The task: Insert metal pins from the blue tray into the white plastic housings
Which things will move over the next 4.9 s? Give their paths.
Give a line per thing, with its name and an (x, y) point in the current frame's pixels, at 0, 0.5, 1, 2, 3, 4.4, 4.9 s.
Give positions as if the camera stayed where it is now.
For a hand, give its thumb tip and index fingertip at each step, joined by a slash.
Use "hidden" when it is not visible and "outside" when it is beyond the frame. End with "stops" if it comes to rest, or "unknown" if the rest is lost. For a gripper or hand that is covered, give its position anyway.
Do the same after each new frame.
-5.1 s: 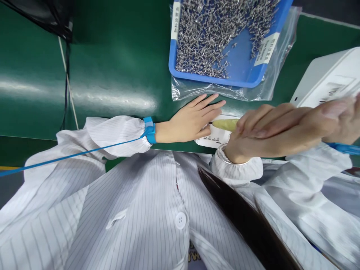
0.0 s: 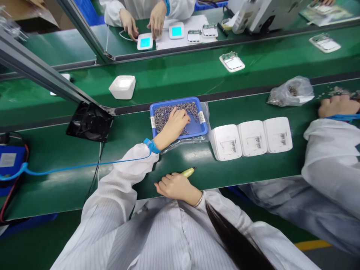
yellow hand tool: (187, 173) hidden hidden hidden hidden (194, 161) (188, 160)
white plastic housing: (226, 143) (226, 143) (213, 163) (207, 166) (205, 166) (204, 168) (203, 168)
left hand: (186, 121)/(188, 122) (195, 164)/(199, 164) (194, 170)/(198, 169) (197, 180)/(205, 156) (198, 175)/(204, 153) (200, 168)/(204, 152) (198, 167)/(204, 151)
right hand: (156, 184)/(165, 187) (195, 174)/(202, 183) (201, 170)/(196, 164) (196, 168)/(201, 169) (200, 166)/(200, 163) (219, 141)/(203, 153) (208, 139)/(206, 157)

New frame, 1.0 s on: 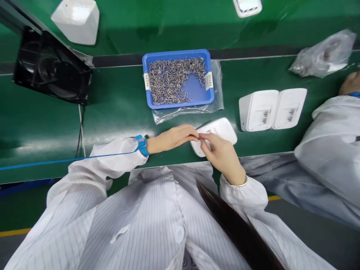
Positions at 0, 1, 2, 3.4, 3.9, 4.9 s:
white plastic housing: (216, 135) (207, 138) (205, 137) (200, 139) stops
left hand: (196, 142)/(199, 141) (197, 151)/(207, 127) (198, 147)/(207, 124) (200, 140)/(206, 123) stops
right hand: (202, 142)/(197, 136) (196, 140)/(201, 141) (203, 138)/(202, 134) (237, 105)/(211, 122) (225, 102)/(216, 125) (227, 104)/(215, 123)

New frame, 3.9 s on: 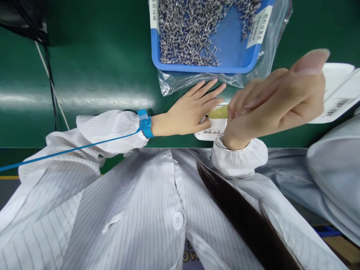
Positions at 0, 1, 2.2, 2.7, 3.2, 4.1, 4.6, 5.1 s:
yellow hand tool: (220, 113) (225, 116) (218, 124) (289, 140) (256, 128) (222, 124) hidden hidden
white plastic housing: (218, 124) (217, 123) (228, 123) (241, 128) (248, 59) hidden hidden hidden
white plastic housing: (334, 86) (334, 86) (334, 86) (334, 86) (334, 86) (334, 86) (334, 86) (265, 117)
left hand: (212, 121)/(228, 99) (213, 123)/(228, 102) (213, 130)/(231, 100) (223, 144)/(246, 104) unknown
right hand: (322, 66)/(268, 112) (323, 73)/(265, 107) (238, 139)/(214, 143) outside/(287, 165) (216, 123)/(218, 136) (179, 122)/(185, 126) (267, 111)/(262, 110) (214, 121)/(209, 107)

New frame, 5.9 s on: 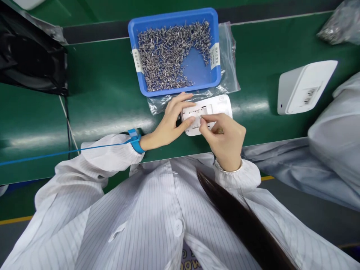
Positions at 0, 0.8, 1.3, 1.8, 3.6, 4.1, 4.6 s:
white plastic housing: (207, 114) (210, 117) (208, 118) (204, 124) (202, 125) (210, 127) outside
left hand: (194, 121)/(197, 108) (197, 131)/(200, 108) (199, 130)/(202, 110) (199, 124)/(199, 112) (192, 122)/(197, 109) (205, 142)/(224, 115) outside
right hand: (202, 121)/(199, 120) (193, 122)/(195, 123) (192, 122)/(193, 123) (259, 117)/(206, 118) unknown

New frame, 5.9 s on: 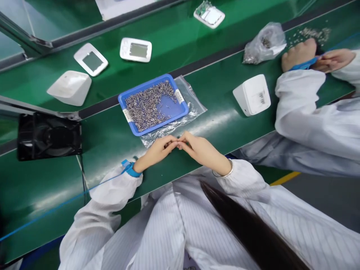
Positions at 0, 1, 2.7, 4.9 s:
white plastic housing: (253, 95) (205, 130) (192, 145) (194, 144)
left hand: (179, 143)/(179, 146) (188, 156)/(186, 139) (184, 149)/(188, 132) (203, 166)/(197, 132)
right hand: (179, 143)/(180, 144) (205, 137)/(208, 135) unknown

